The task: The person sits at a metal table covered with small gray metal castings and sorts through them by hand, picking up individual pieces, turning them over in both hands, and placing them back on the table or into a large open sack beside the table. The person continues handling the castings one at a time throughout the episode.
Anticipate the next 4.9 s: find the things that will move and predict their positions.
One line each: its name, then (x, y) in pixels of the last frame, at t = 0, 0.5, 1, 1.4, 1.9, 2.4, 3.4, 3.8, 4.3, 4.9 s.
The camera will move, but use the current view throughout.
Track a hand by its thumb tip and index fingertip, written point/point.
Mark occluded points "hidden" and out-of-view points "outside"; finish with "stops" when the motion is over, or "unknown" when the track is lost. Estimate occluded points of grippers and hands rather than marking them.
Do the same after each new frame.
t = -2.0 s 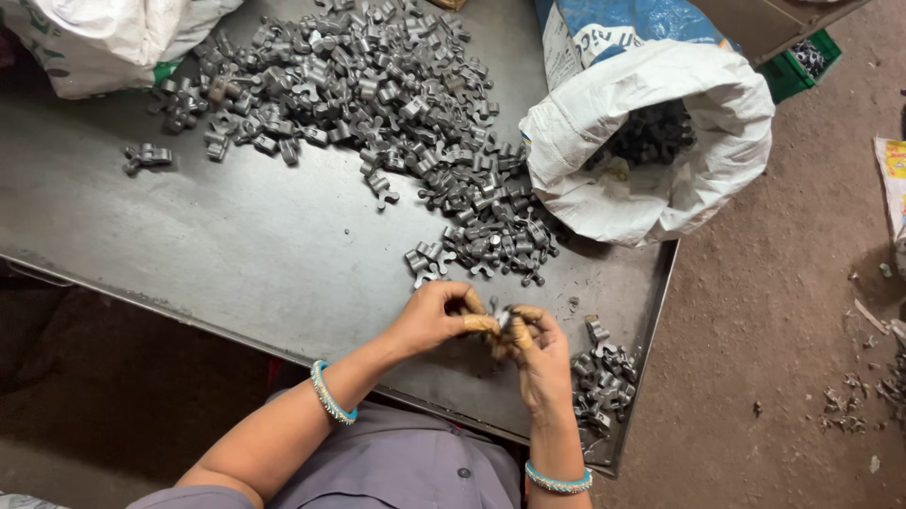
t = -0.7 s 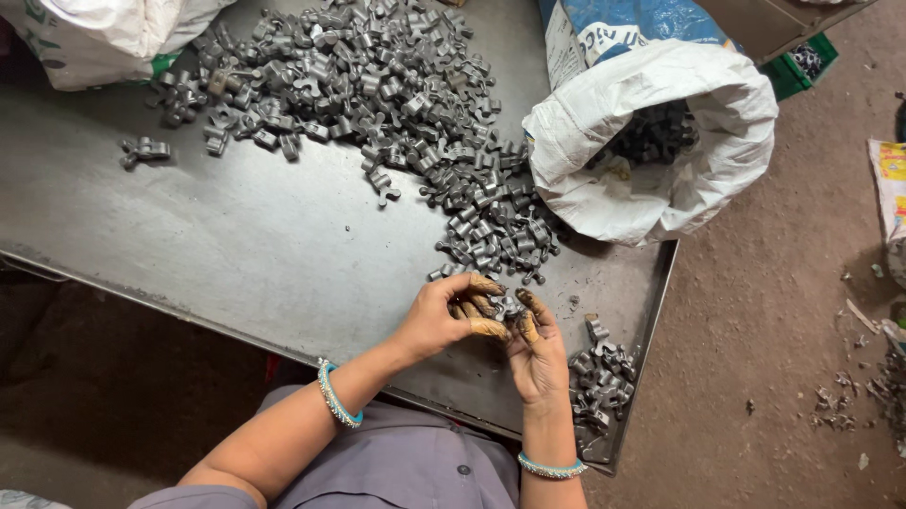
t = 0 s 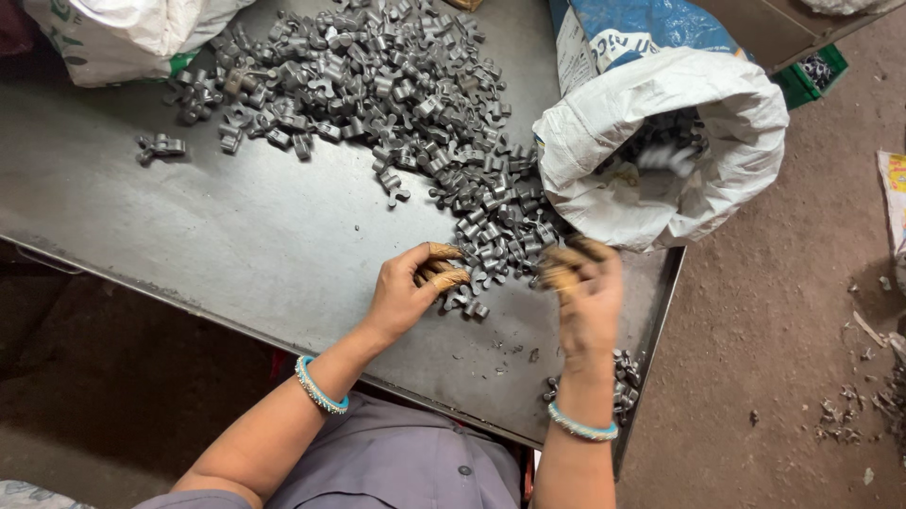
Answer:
gray metal casting: (469, 304) (493, 313) (504, 319) hidden hidden hidden hidden hidden hidden hidden
gray metal casting: hidden hidden hidden hidden (489, 301) (498, 319) hidden hidden hidden hidden
gray metal casting: hidden hidden hidden hidden hidden (526, 294) (526, 294) (526, 294) (524, 308) (506, 328)
left hand: (461, 275)/(459, 256) (474, 311)/(485, 271) (486, 314)/(478, 293) (453, 322)/(456, 258) (456, 310)/(459, 256) (490, 323)/(493, 303) (459, 319)/(460, 270) (462, 320)/(464, 272) (485, 330)/(486, 290) (480, 317)/(474, 302)
right hand: (535, 282)/(550, 262) (503, 326)/(521, 312) (514, 301)/(518, 297) (518, 282)/(518, 256) (501, 320)/(522, 297) (518, 319)/(516, 306) (523, 321)/(524, 301) (585, 298)/(608, 269) (537, 310)/(554, 302) (511, 316)/(513, 305)

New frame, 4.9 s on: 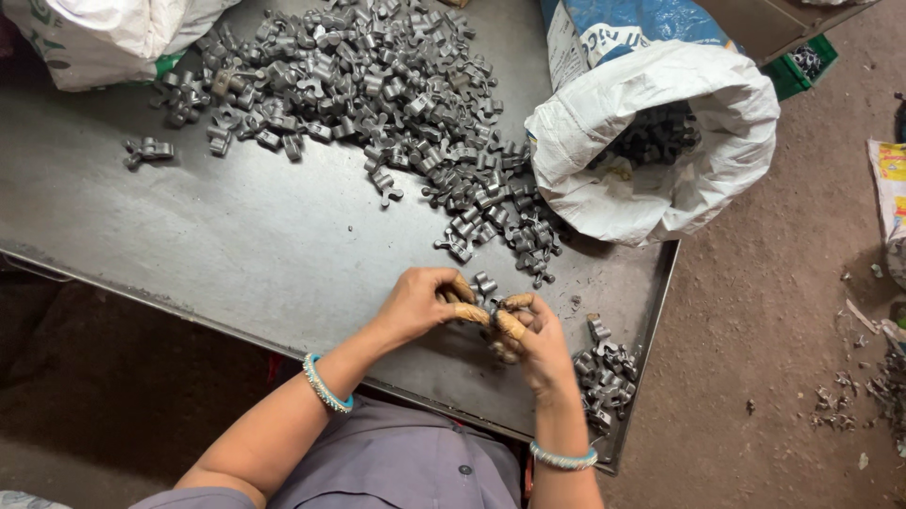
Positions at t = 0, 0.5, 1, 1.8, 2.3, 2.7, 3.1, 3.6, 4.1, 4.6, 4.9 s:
gray metal casting: hidden hidden (513, 306) (501, 314) (647, 341) hidden hidden hidden hidden hidden hidden
gray metal casting: hidden hidden hidden hidden (476, 311) (481, 301) (509, 309) (506, 319) (505, 333) hidden hidden
gray metal casting: hidden hidden hidden hidden hidden hidden hidden hidden (482, 284) (478, 286) (493, 306)
left hand: (473, 309)/(468, 295) (454, 284)/(463, 243) (456, 302)/(465, 272) (478, 328)/(483, 278) (464, 301)/(469, 249) (469, 247)/(486, 196) (454, 269)/(473, 227) (491, 326)/(489, 304) (473, 318)/(462, 300) (444, 290)/(448, 261) (477, 303)/(480, 279)
right hand: (504, 308)/(507, 297) (494, 286)/(507, 268) (502, 315)/(526, 289) (519, 333)/(543, 301) (619, 337)/(631, 318) (482, 318)/(513, 293) (513, 313)/(529, 295) (534, 325)/(536, 307) (497, 315)/(502, 310) (497, 302)/(513, 293) (507, 303)/(507, 288)

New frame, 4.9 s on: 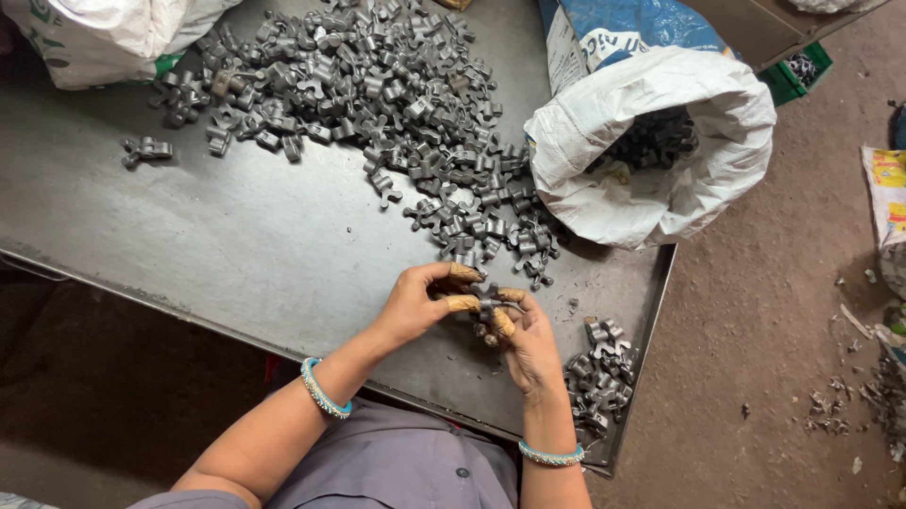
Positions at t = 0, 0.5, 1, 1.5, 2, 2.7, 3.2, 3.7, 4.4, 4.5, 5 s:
gray metal casting: hidden hidden (470, 300) (488, 313) hidden hidden hidden hidden hidden hidden hidden
gray metal casting: hidden hidden hidden hidden hidden hidden (461, 299) (471, 314) (639, 378) (684, 438) hidden
left hand: (472, 300)/(475, 276) (442, 276)/(438, 214) (434, 290)/(441, 232) (467, 322)/(464, 308) (447, 300)/(440, 251) (431, 314)/(457, 254) (429, 312)/(447, 248) (442, 315)/(462, 279) (460, 246)/(469, 207) (455, 236)/(466, 201) (458, 229)/(456, 212)
right hand: (501, 300)/(502, 286) (507, 269)/(522, 245) (474, 310)/(478, 288) (517, 309)/(517, 295) (480, 299)/(502, 262) (515, 296)/(511, 291) (461, 322)/(471, 293) (463, 324)/(485, 304) (633, 397)/(650, 392) (655, 431)/(683, 437) (673, 411)/(705, 422)

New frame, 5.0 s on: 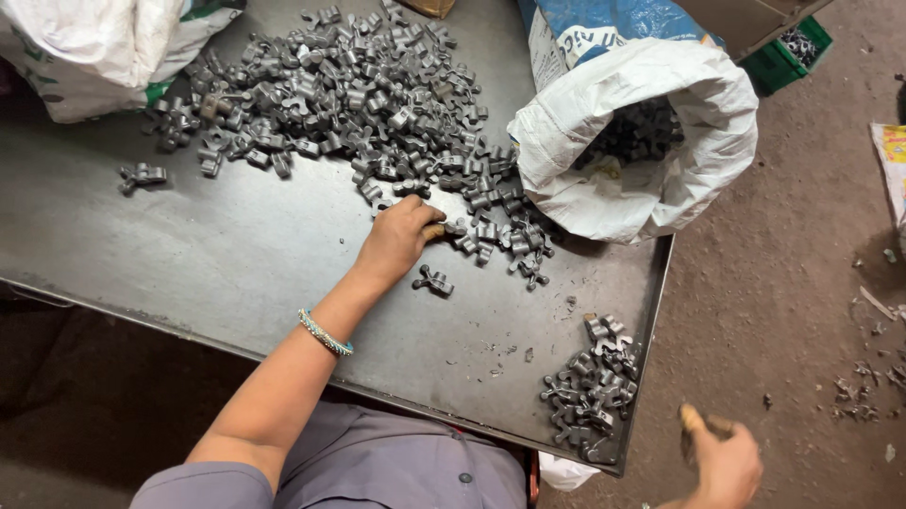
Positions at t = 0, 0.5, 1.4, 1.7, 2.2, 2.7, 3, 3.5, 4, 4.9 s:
gray metal casting: (453, 228) (456, 303) (494, 312) hidden hidden hidden hidden hidden hidden hidden
gray metal casting: hidden hidden hidden hidden (480, 285) (485, 319) (486, 319) (558, 252) hidden hidden
left hand: (445, 231)/(441, 215) (456, 288)/(458, 295) (397, 232)/(391, 172) (397, 248)/(413, 173) (431, 300)/(436, 243) (471, 318)/(479, 289) (466, 315)/(468, 298) (438, 310)/(434, 288) (429, 306)/(435, 273) (412, 303)/(402, 232)
right hand: (676, 402)/(710, 412) (492, 323)/(503, 287) (497, 285)/(496, 278) (462, 264)/(488, 223) (476, 298)/(493, 274) (498, 339)/(517, 307) (512, 323)/(508, 302) (523, 299)/(541, 272) (473, 326)/(489, 312) (452, 307)/(468, 272)

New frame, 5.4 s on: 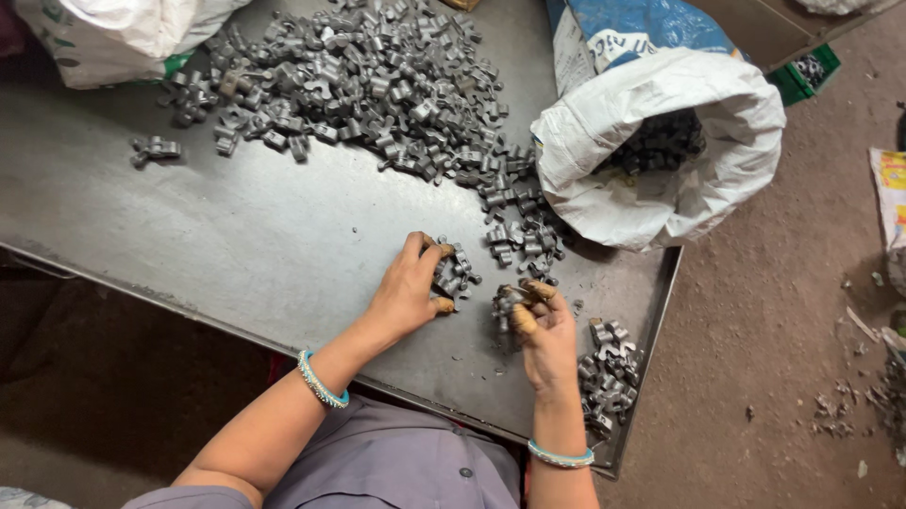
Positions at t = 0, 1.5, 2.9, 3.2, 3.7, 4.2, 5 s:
gray metal casting: hidden (510, 302) (674, 489) (653, 502) hidden hidden hidden
gray metal casting: hidden hidden (475, 283) (466, 295) (450, 296) (472, 288) hidden
left hand: (451, 305)/(449, 250) (488, 312)/(487, 295) (460, 277)/(476, 267) (458, 298)/(462, 284) (428, 277)/(433, 264) (407, 271)/(398, 248) (403, 163)/(427, 84)
right hand: (508, 303)/(521, 280) (523, 310)/(533, 288) (683, 471)/(698, 491) (671, 473)/(678, 498) (551, 355)/(577, 336) (473, 301)/(490, 278) (515, 309)/(518, 276)

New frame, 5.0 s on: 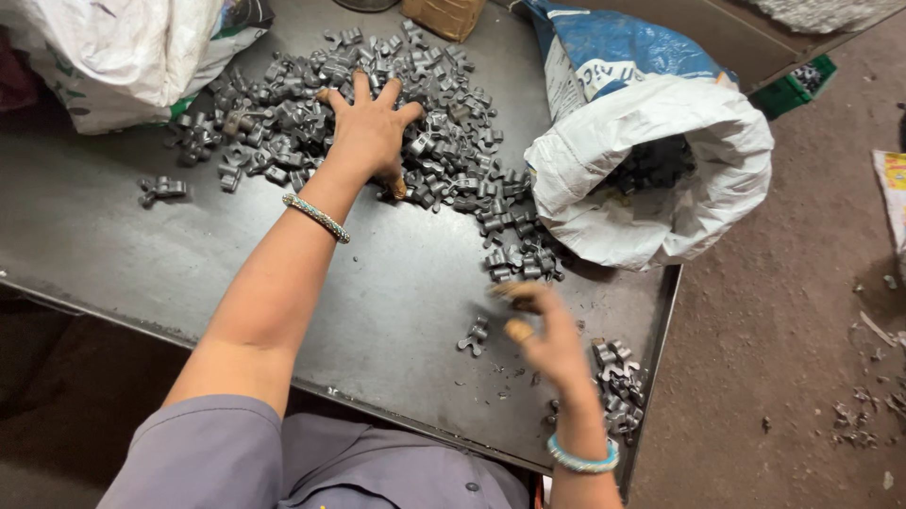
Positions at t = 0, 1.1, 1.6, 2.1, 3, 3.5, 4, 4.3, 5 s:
gray metal casting: (474, 336) (534, 335) hidden hidden hidden hidden hidden hidden hidden
handful of gray metal castings: (379, 139) (456, 309) (436, 309) (470, 303) stops
gray metal casting: hidden hidden (513, 333) (512, 351) hidden hidden hidden hidden hidden
gray metal casting: hidden hidden hidden hidden (507, 333) (488, 351) hidden hidden hidden
gray metal casting: hidden hidden hidden hidden hidden hidden (486, 322) (481, 340) (491, 358)
left hand: (396, 193)/(417, 116) (447, 351)/(458, 289) (417, 356)/(410, 292) (449, 340)/(452, 282) (490, 348)/(488, 337) (472, 336)/(475, 336) (439, 334)/(440, 298) (443, 340)/(446, 308) (455, 338)/(453, 309)
right hand: (509, 333)/(511, 300) (543, 336)/(542, 319) (516, 343)/(538, 322) (515, 342)/(513, 325) (524, 335)/(526, 315) (520, 340)/(515, 338) (489, 339)/(501, 319) (490, 353)/(494, 341) (507, 353)/(512, 335)

